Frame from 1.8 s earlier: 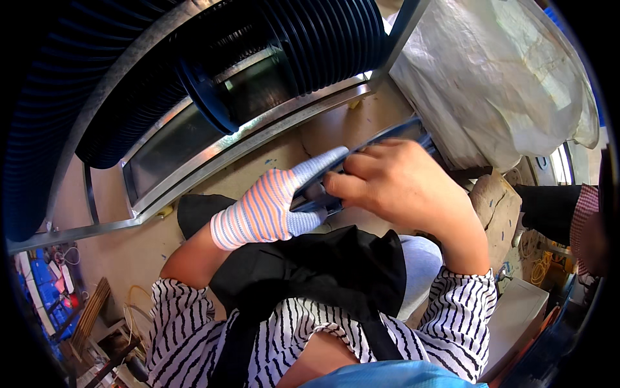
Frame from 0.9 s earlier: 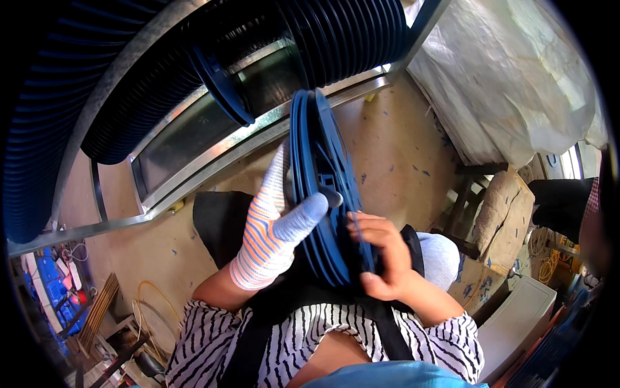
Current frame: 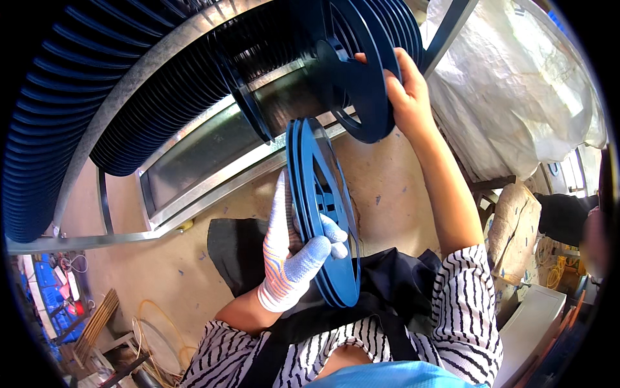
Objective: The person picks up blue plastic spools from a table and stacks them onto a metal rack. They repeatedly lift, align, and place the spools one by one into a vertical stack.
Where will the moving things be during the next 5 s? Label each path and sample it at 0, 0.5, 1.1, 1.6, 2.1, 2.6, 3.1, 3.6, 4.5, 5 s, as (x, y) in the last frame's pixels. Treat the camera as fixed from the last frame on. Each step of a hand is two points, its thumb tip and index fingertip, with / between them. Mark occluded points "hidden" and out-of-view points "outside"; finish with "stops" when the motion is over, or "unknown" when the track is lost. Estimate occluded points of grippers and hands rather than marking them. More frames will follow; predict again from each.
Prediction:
blue plastic spool: (347, 60) (328, 57) (337, 50) (337, 50) (337, 50) (337, 50) (337, 50) (337, 50) hidden hidden
blue plastic spool: (327, 210) (335, 200) (339, 193) (331, 170) (363, 115) (320, 63) (318, 59) (318, 59) hidden hidden
blue plastic spool: (310, 213) (318, 203) (321, 196) (320, 175) (318, 172) (319, 175) (310, 173) (313, 161) (309, 67) (298, 60)
left hand: (331, 244)/(291, 172) (337, 235)/(299, 168) (327, 222)/(293, 164) (335, 216)/(284, 160) (322, 209)/(263, 156) (326, 215)/(275, 160) (316, 212)/(272, 160) (341, 210)/(288, 148) (347, 227)/(312, 153) (289, 208)/(252, 156)
right hand: (384, 75)/(374, 60) (339, 64)/(330, 42) (345, 141)/(342, 112) (343, 273)/(341, 208) (382, 148)/(368, 125) (328, 73)/(328, 53) (327, 108)/(322, 84) (342, 248)/(336, 206) (325, 71)/(325, 43) (242, 116)/(250, 91)

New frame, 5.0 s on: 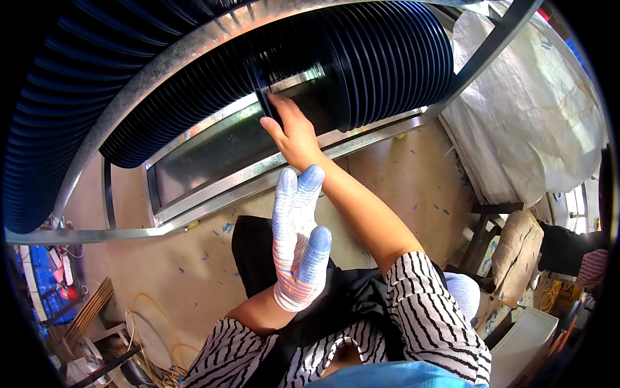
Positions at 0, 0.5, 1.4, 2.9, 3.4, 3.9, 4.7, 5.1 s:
blue plastic spool: (263, 93) (307, 91) (442, 168) (498, 195) (419, 170) (385, 140) (334, 94) (351, 85)
left hand: (322, 233)/(284, 173) (273, 217)/(231, 174) (271, 153)/(289, 141) (355, 195)/(321, 141) (284, 170)/(259, 133) (318, 162)/(276, 122) (334, 101)/(324, 94) (342, 99)/(315, 77)
right hand: (264, 120)/(273, 94) (305, 98)/(304, 83) (466, 112)/(454, 103) (530, 184)/(516, 112) (479, 142)/(461, 116) (455, 125)/(442, 112) (425, 264)/(423, 238) (431, 255)/(430, 232)

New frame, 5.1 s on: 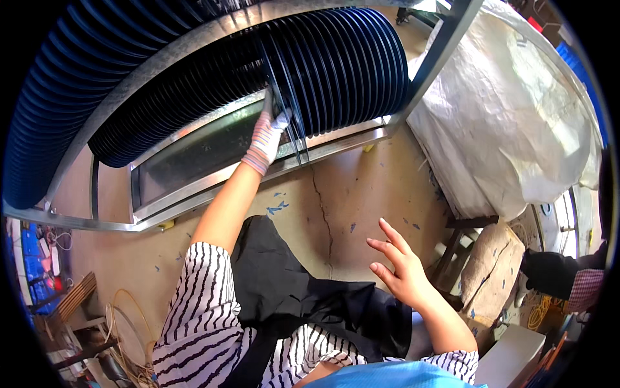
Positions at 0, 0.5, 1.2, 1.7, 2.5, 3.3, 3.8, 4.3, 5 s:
blue plastic spool: (286, 97) (283, 95) (279, 91) (271, 90) (222, 180) (264, 148) (248, 128) (256, 104) (277, 85)
left hand: (291, 111)/(273, 91) (290, 108)/(275, 93) (271, 87)/(290, 97) (280, 105)/(280, 98) (203, 207)/(247, 199) (196, 176)/(205, 164) (261, 148)/(269, 136) (281, 112)/(270, 93) (282, 103)/(270, 79)
right hand: (372, 267)/(371, 242) (374, 258)/(373, 235) (371, 256)/(369, 233) (367, 252)/(364, 228) (330, 140)/(309, 138) (380, 137)/(362, 125) (279, 234)/(268, 188) (359, 257)/(358, 229) (355, 255)/(351, 231)

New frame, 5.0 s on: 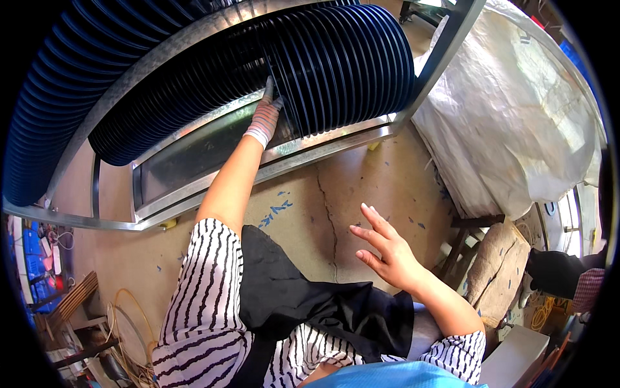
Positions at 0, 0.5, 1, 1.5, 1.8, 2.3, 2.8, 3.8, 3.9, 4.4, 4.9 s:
blue plastic spool: (278, 82) (280, 83) (279, 78) (228, 167) (219, 171) (234, 164) (245, 155) (223, 154) (219, 155) (262, 144) (285, 169)
left hand: (283, 101)/(271, 77) (278, 102)/(265, 77) (292, 100)/(273, 72) (225, 190)/(262, 177) (214, 192)/(250, 172) (204, 196)/(216, 192) (246, 181)/(239, 155) (257, 169)/(248, 148) (257, 170)/(237, 143) (278, 184)/(235, 136) (279, 196)/(284, 157)

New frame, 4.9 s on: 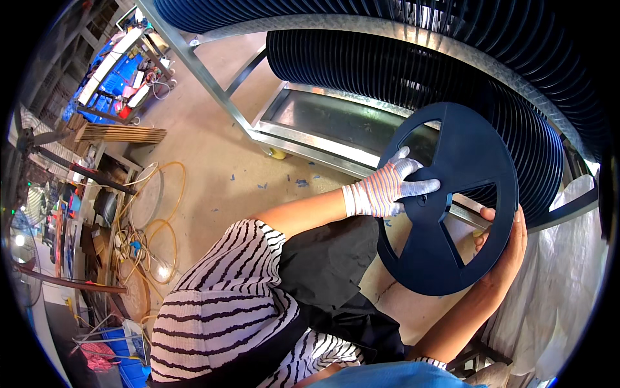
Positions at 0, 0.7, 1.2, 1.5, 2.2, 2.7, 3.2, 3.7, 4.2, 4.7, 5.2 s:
blue plastic spool: (442, 197) (401, 148) (444, 130) (453, 135) (461, 131) (463, 132) (459, 134) hidden hidden hidden hidden
left hand: (402, 208)/(439, 186) (396, 165)/(409, 152) (452, 151)/(454, 130) (453, 155)/(451, 142) (458, 134)/(456, 118) (454, 134)/(456, 126) (373, 237)/(388, 227) (331, 236)/(329, 235) (311, 382)/(333, 372) (369, 350)/(375, 338) outside
right hand: (520, 210)/(505, 196) (465, 239)/(469, 211) (448, 302)/(456, 283) (448, 301)/(455, 284) (443, 295)/(447, 280) (442, 294)/(446, 280) (413, 374)/(427, 360) outside outside outside unknown

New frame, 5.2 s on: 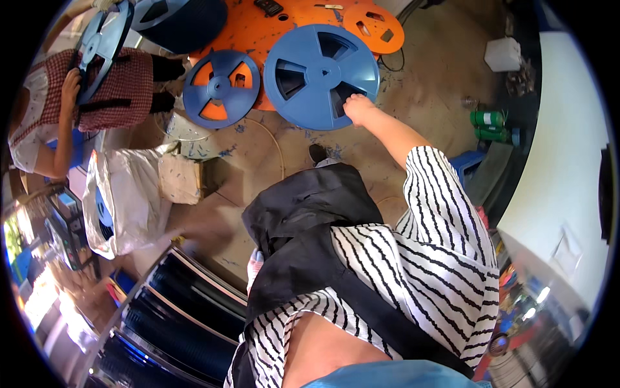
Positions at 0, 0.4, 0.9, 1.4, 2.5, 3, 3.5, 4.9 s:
stack of blue plastic spools: (322, 76) (322, 76) (325, 72) (325, 75) (261, 76) (238, 193) (300, 290) (192, 335)
left hand: (255, 257)/(255, 252) (267, 253)/(266, 249) (282, 248)/(280, 243) (333, 221)/(328, 218) (350, 219)/(345, 218) (310, 188)/(262, 188) (292, 257)/(304, 227) (213, 315)/(206, 322)
right hand: (358, 124)/(350, 109) (369, 117)/(355, 110) (375, 93)/(367, 93) (380, 103)/(360, 102) (323, 79)/(303, 84) (302, 149)/(282, 156) (346, 241)/(342, 236) (215, 317)/(216, 303)

